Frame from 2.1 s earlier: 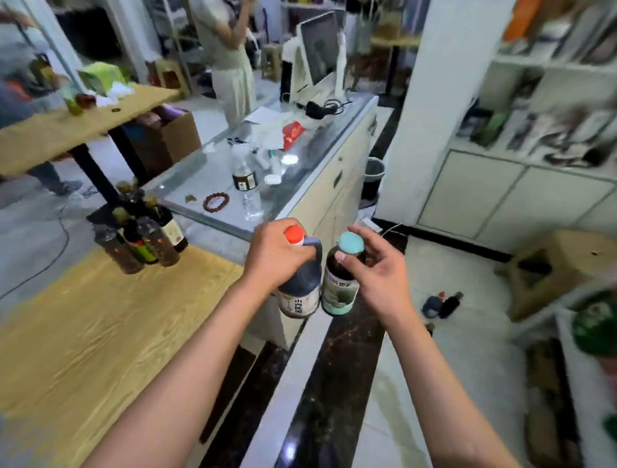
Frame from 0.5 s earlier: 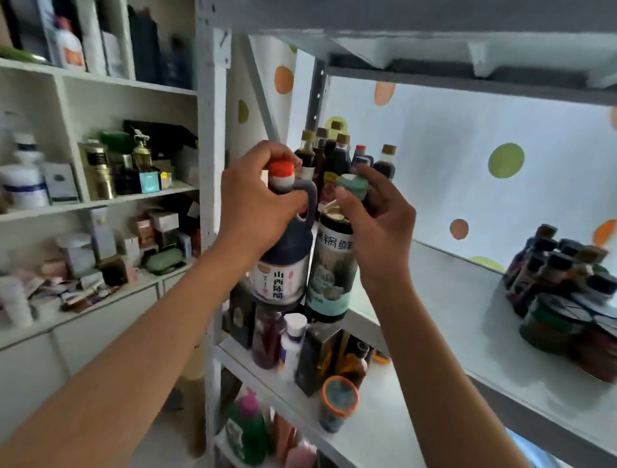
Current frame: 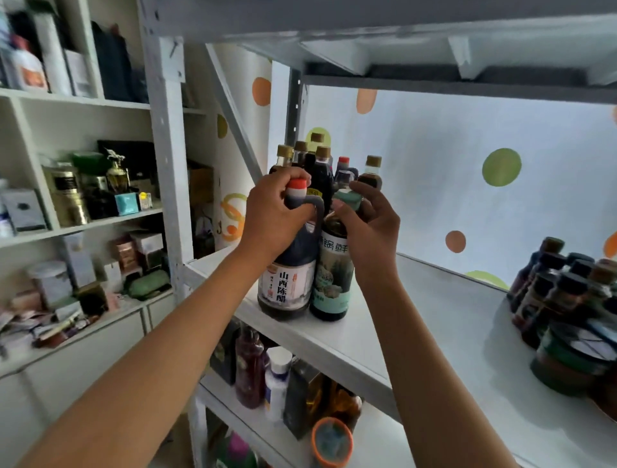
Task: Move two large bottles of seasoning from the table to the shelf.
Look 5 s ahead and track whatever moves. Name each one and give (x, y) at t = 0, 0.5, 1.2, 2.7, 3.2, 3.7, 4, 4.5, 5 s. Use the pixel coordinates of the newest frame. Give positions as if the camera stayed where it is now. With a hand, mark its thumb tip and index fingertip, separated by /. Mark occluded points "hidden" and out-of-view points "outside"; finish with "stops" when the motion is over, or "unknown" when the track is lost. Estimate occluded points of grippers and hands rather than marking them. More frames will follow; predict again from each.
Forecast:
red-capped vinegar jug: (289, 259) (294, 249) (294, 241) (304, 210) (304, 212) (304, 212) (304, 212) (304, 212) hidden
teal-capped sauce bottle: (335, 259) (339, 258) (338, 250) (335, 220) (336, 220) (336, 220) (336, 220) (336, 220) hidden
left hand: (315, 204)/(310, 179) (316, 243)/(271, 205) (307, 281)/(278, 245) (305, 239)/(282, 216) (300, 265)/(282, 253) (319, 355)/(313, 315) (367, 424)/(341, 372) outside unknown
right hand: (335, 205)/(347, 188) (335, 245)/(364, 214) (324, 278)/(344, 256) (326, 251)/(336, 240) (341, 280)/(338, 278) (358, 362)/(356, 323) (387, 407)/(375, 351) outside unknown

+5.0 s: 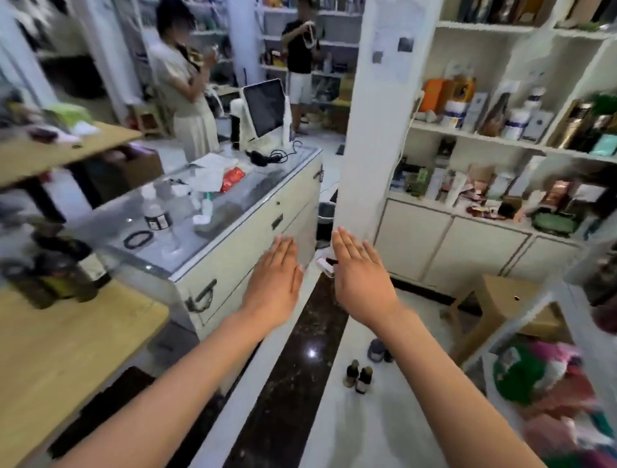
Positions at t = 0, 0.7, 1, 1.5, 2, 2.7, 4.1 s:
dark bottle with black and orange label: (29, 285) (29, 285) (29, 285) (29, 285) (31, 286) (39, 311) (301, 259)
dark bottle with black and orange label: (75, 280) (75, 280) (75, 280) (75, 280) (81, 279) (67, 311) (341, 281)
left hand: (300, 262)/(293, 235) (29, 309)/(21, 291) outside outside (0, 272)/(0, 256) (17, 297)/outside (311, 221)/(307, 212)
right hand: (338, 263)/(337, 225) (55, 307)/(48, 277) (18, 304)/(8, 281) (32, 268)/(35, 257) (44, 267)/(52, 255) (22, 300)/(26, 290) (327, 237)/(346, 219)

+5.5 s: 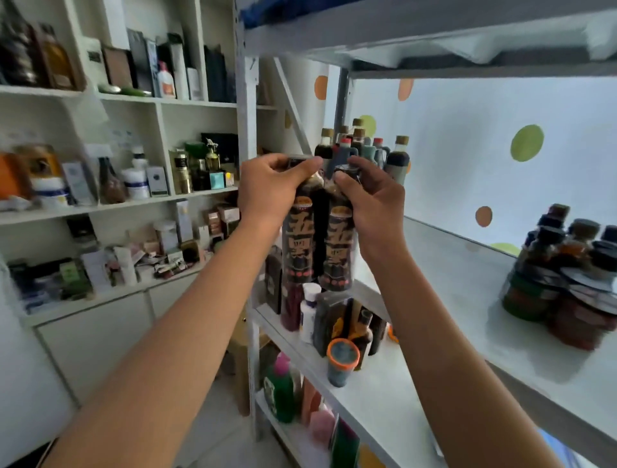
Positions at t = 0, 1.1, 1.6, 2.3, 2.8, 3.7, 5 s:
dark bottle with black and orange label: (300, 232) (326, 196) (306, 185) stops
dark bottle with black and orange label: (337, 234) (350, 199) (325, 190) stops
left hand: (325, 159)/(310, 166) (334, 221)/(313, 194) (311, 207)/(299, 190) (309, 200)/(301, 183) (299, 210)/(283, 182) (205, 412)/(196, 362) unknown
right hand: (336, 177)/(345, 163) (346, 194)/(349, 195) (319, 192)/(334, 196) (319, 191)/(338, 189) (322, 211)/(343, 208) (233, 399)/(234, 353) unknown

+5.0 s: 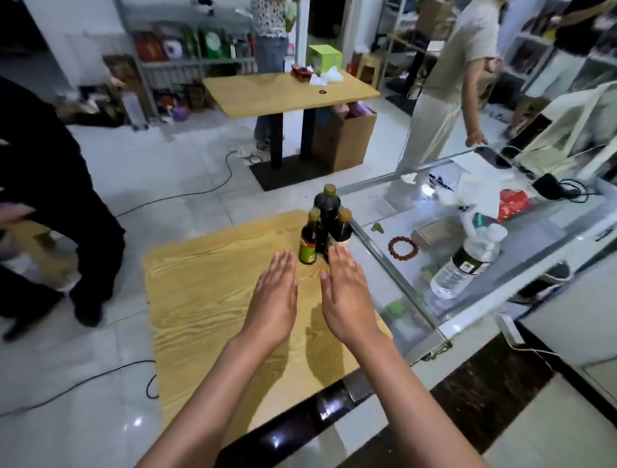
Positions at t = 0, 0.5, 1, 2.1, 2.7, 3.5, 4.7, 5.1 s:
green-label vinegar bottle: (309, 238) (309, 238) (311, 238) (329, 292) outside hidden hidden hidden
square cream-label soy sauce bottle: (340, 234) (340, 234) (340, 226) (354, 308) outside hidden hidden hidden
left hand: (297, 278)/(291, 248) (319, 227)/(311, 209) (319, 225)/(315, 213) (344, 271)/(346, 255) outside unknown
right hand: (325, 270)/(333, 243) (343, 221)/(349, 209) (336, 220)/(341, 211) (362, 285)/(376, 267) outside unknown

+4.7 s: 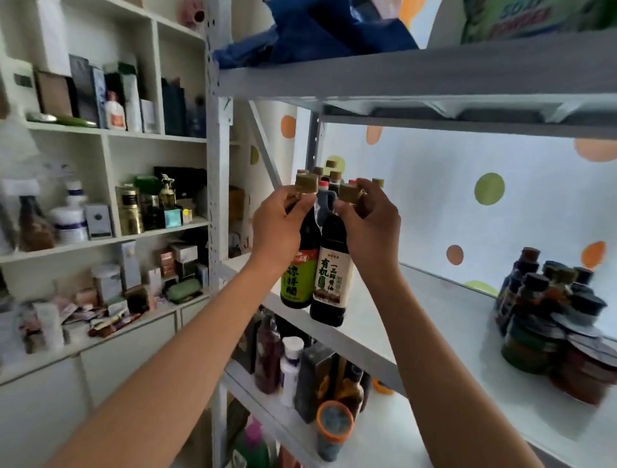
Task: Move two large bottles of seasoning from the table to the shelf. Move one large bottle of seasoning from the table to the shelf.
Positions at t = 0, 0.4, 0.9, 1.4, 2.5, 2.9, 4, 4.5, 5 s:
green-label vinegar bottle: (301, 249) (321, 255) (318, 249) (281, 235) (269, 226) stops
square cream-label soy sauce bottle: (335, 261) (350, 258) (352, 255) (326, 235) stops
left hand: (312, 192)/(311, 191) (336, 208)/(332, 205) (333, 270)/(308, 227) (294, 251)/(275, 224) (279, 259)/(251, 244) (275, 286)/(272, 273) outside unknown
right hand: (338, 200)/(352, 178) (358, 207)/(366, 190) (347, 275)/(379, 235) (323, 252)/(338, 232) (318, 279)/(344, 258) (314, 296)/(322, 284) outside unknown

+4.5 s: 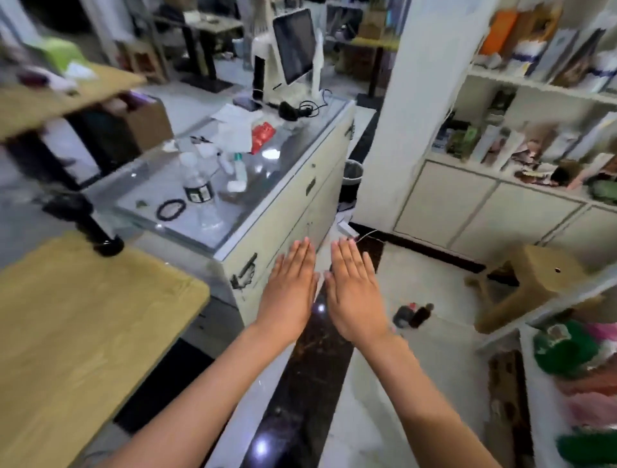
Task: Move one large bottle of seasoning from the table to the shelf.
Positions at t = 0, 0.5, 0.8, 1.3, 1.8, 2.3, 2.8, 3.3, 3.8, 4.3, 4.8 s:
large gold-capped soy sauce bottle: (87, 224) (87, 224) (87, 224) (82, 226) (79, 239) (92, 268) (173, 255) (318, 249) outside outside outside
left hand: (315, 271)/(310, 239) (52, 276)/(45, 258) (18, 262)/(3, 247) (31, 233)/(13, 226) (39, 252)/(19, 247) (47, 291)/(12, 277) (119, 306)/(93, 265) (289, 308)/(268, 261) outside outside outside
right hand: (328, 271)/(334, 242) (75, 262)/(82, 237) (46, 235)/(59, 213) (27, 195)/(51, 191) (37, 211)/(43, 209) (31, 231)/(41, 231) (91, 220)/(99, 217) (267, 209)/(269, 195) outside outside outside

